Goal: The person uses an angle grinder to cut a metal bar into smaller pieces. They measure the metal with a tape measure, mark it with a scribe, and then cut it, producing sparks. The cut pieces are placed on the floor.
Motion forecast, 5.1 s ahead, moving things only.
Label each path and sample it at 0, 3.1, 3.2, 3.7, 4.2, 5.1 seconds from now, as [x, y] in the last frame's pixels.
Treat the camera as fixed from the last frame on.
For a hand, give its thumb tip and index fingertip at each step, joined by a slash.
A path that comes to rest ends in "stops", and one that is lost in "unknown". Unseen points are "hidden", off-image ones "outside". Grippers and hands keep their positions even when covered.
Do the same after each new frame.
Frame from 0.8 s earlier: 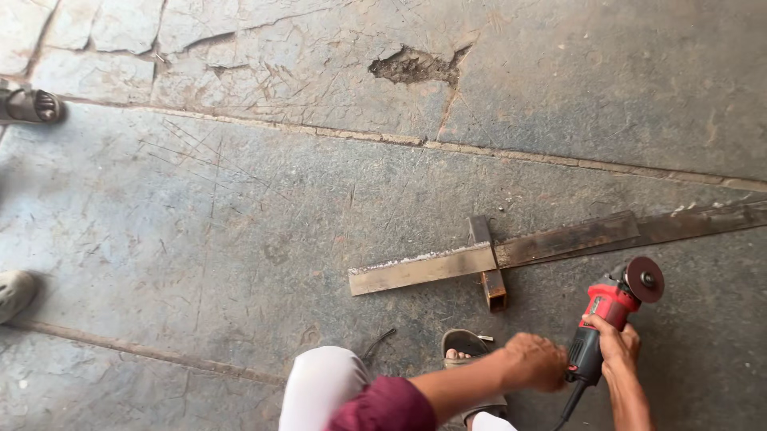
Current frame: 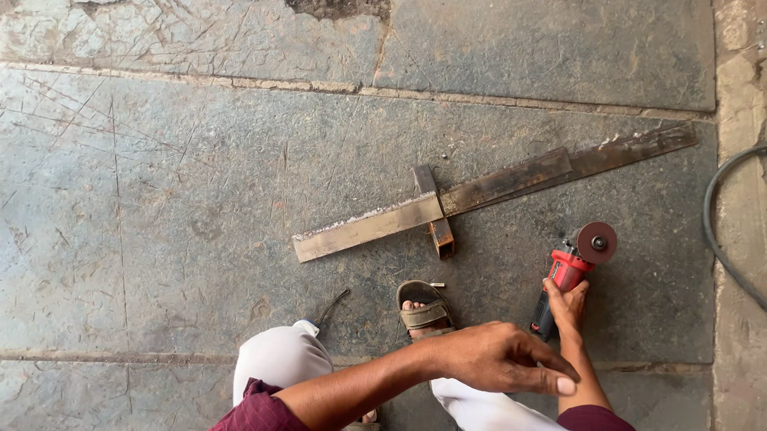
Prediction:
red and black angle grinder: [568, 275] [604, 263] [603, 264] [627, 267] stops
short light metal strip: [368, 227] [368, 227] [368, 227] [377, 232] [374, 248] [429, 196]
short darker metal strip: [506, 181] [506, 181] [506, 181] [506, 181] [522, 195] [526, 188]
left hand: [563, 391]/[569, 385] outside outside [388, 240]/[385, 206] [370, 263]/[365, 229] [439, 253]/[417, 211]
right hand: [541, 272]/[580, 275] [566, 276]/[608, 280] [567, 278]/[607, 281] [521, 231]/[532, 210] [494, 220]/[483, 184] [538, 183]/[534, 166]

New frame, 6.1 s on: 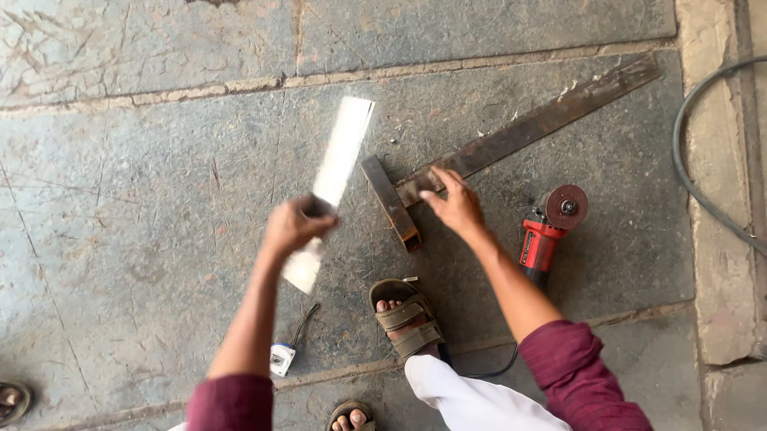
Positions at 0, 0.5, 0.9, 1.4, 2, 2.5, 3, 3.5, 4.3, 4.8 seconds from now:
short light metal strip: [328, 194] [281, 171] [279, 178] stops
long flat metal bar: [531, 128] [523, 127] [534, 122] [418, 186] [400, 207] stops
blue and white tape measure: [280, 359] [280, 359] [280, 359] [280, 359] [288, 336] [393, 266] [423, 223] [384, 243] [359, 219] [338, 228]
small white marking chalk: [411, 279] [411, 279] [411, 279] [411, 279] [404, 282] [445, 276] [449, 265] [456, 246] hidden hidden
left hand: [336, 222]/[330, 214] [291, 200]/[257, 159] [289, 283]/[264, 274] [271, 316]/[266, 312] [308, 333]/[276, 330] [397, 250]/[384, 253] [427, 231]/[408, 180] [389, 247]/[351, 239] [358, 220]/[351, 220] [339, 226]/[331, 224]
right hand: [418, 193]/[428, 165] [435, 195]/[414, 162] [441, 191]/[433, 162] [335, 248]/[321, 217] [415, 283]/[417, 282] [440, 275]/[435, 264] [416, 223]/[411, 208] [402, 235]/[407, 229] [461, 150]/[460, 169] [443, 167]/[454, 174]

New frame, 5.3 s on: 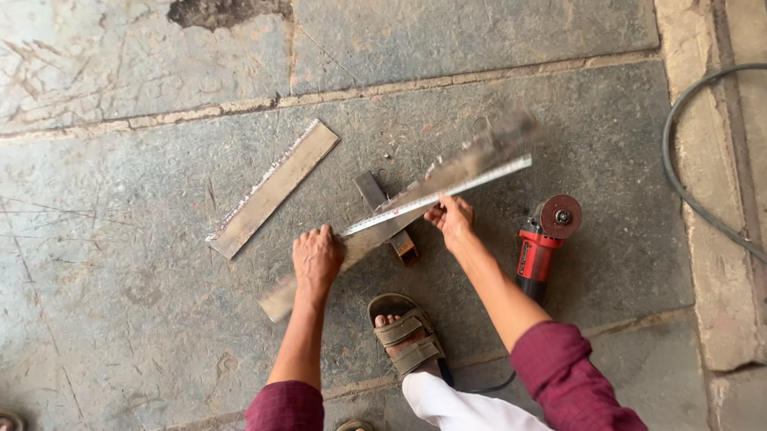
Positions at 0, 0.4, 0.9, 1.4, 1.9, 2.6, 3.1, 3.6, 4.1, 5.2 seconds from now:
blue and white tape measure: [328, 241] [319, 249] [350, 242] [345, 248] [342, 234] stops
left hand: [332, 236]/[326, 240] [326, 247]/[320, 243] [358, 245]/[352, 244] [355, 250]/[341, 240] [345, 236]/[344, 227] stops
right hand: [437, 192]/[438, 197] [436, 214]/[435, 221] [452, 190]/[439, 204] [448, 193]/[439, 206] [466, 193]/[463, 195] [423, 210]/[423, 206] [415, 209]/[412, 204] stops

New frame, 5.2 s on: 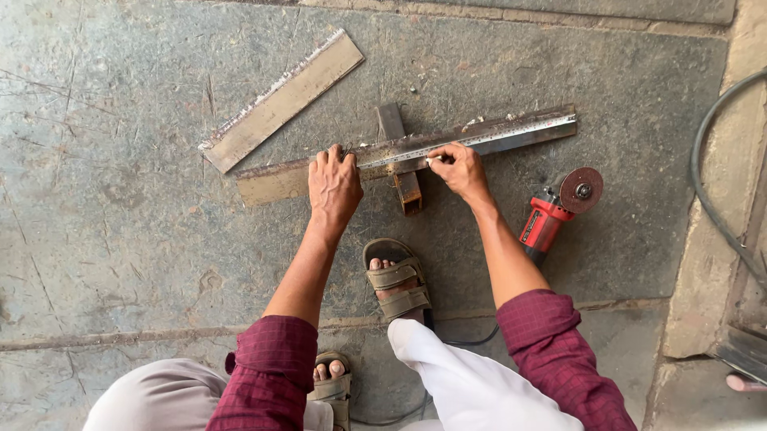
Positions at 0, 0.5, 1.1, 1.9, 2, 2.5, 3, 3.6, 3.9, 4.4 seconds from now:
blue and white tape measure: [344, 170] [345, 169] [347, 167] [344, 169] [344, 168] [342, 171] [386, 229] [456, 167] [480, 161] [456, 183]
small white marking chalk: [433, 159] [436, 159] [435, 158] [434, 158] [434, 161] [459, 191] hidden hidden hidden hidden
left hand: [349, 171]/[348, 161] [351, 174]/[349, 163] [349, 176]/[349, 165] [350, 172]/[348, 165] [350, 173]/[348, 164] [354, 176]/[353, 173] [380, 213]/[377, 213] [280, 193]/[290, 203] [287, 194]/[296, 207] [304, 206]/[310, 217]
right hand: [427, 159]/[426, 153] [430, 157]/[429, 152] [430, 157]/[428, 152] [425, 156]/[426, 152] [427, 159]/[427, 155] [461, 178]/[455, 174] [382, 221]/[374, 212] [439, 167]/[457, 166] [458, 157]/[479, 154] [430, 192]/[444, 176]

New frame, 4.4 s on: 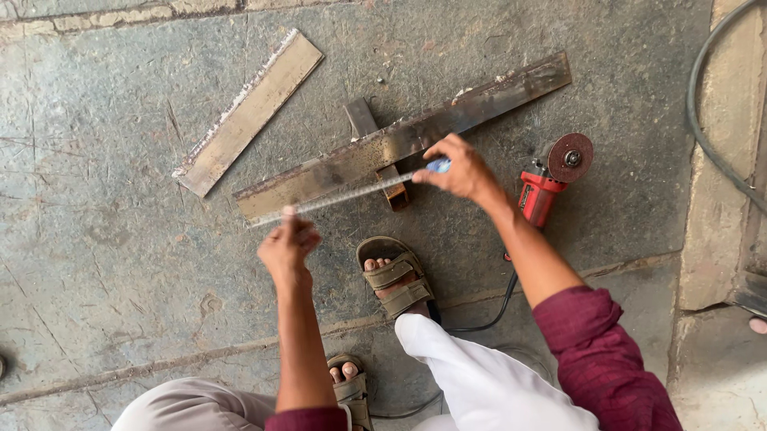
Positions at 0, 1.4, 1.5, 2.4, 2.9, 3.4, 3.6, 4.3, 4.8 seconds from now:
red and black angle grinder: [539, 198] [538, 197] [540, 194] [539, 197] [539, 197] [539, 197] [539, 197] [537, 181] [540, 180]
long flat metal bar: [405, 139] [380, 151] [384, 151] [380, 144] [379, 145] [378, 145] stops
blue and white tape measure: [439, 166] [438, 265] stops
left hand: [292, 212]/[299, 222] [299, 215]/[292, 173] [300, 212]/[291, 170] [295, 191]/[296, 150] [305, 202]/[293, 156] [308, 199]/[292, 152] [310, 198]/[291, 150] [500, 261]/[466, 195] [491, 273]/[484, 208]
right hand: [416, 178]/[429, 159] [514, 194]/[542, 188] [518, 189]/[558, 185] [375, 176]/[401, 170] [374, 176]/[400, 172] [395, 190]/[422, 168] [477, 200]/[517, 186] [521, 184]/[531, 176] [555, 178]/[523, 168]

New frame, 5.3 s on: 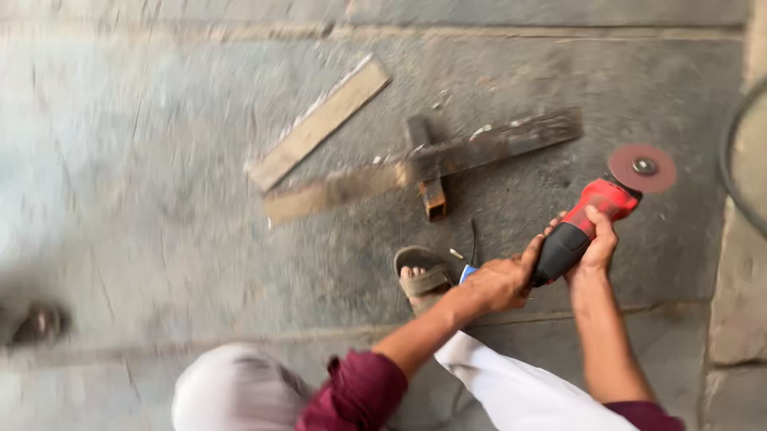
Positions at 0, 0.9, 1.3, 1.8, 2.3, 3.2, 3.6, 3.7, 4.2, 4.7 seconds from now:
red and black angle grinder: [590, 217] [538, 208] [515, 203] [500, 200] [501, 202] [503, 205] stops
left hand: [531, 295]/[540, 233] [368, 202]/[354, 166] [368, 201]/[356, 164] [368, 199]/[360, 157] [368, 200]/[362, 156] [372, 205]/[363, 161] stops
right hand: [596, 208]/[575, 212] [523, 225]/[542, 210] [501, 223]/[525, 196] [490, 221]/[514, 189] [489, 222]/[514, 192] stops

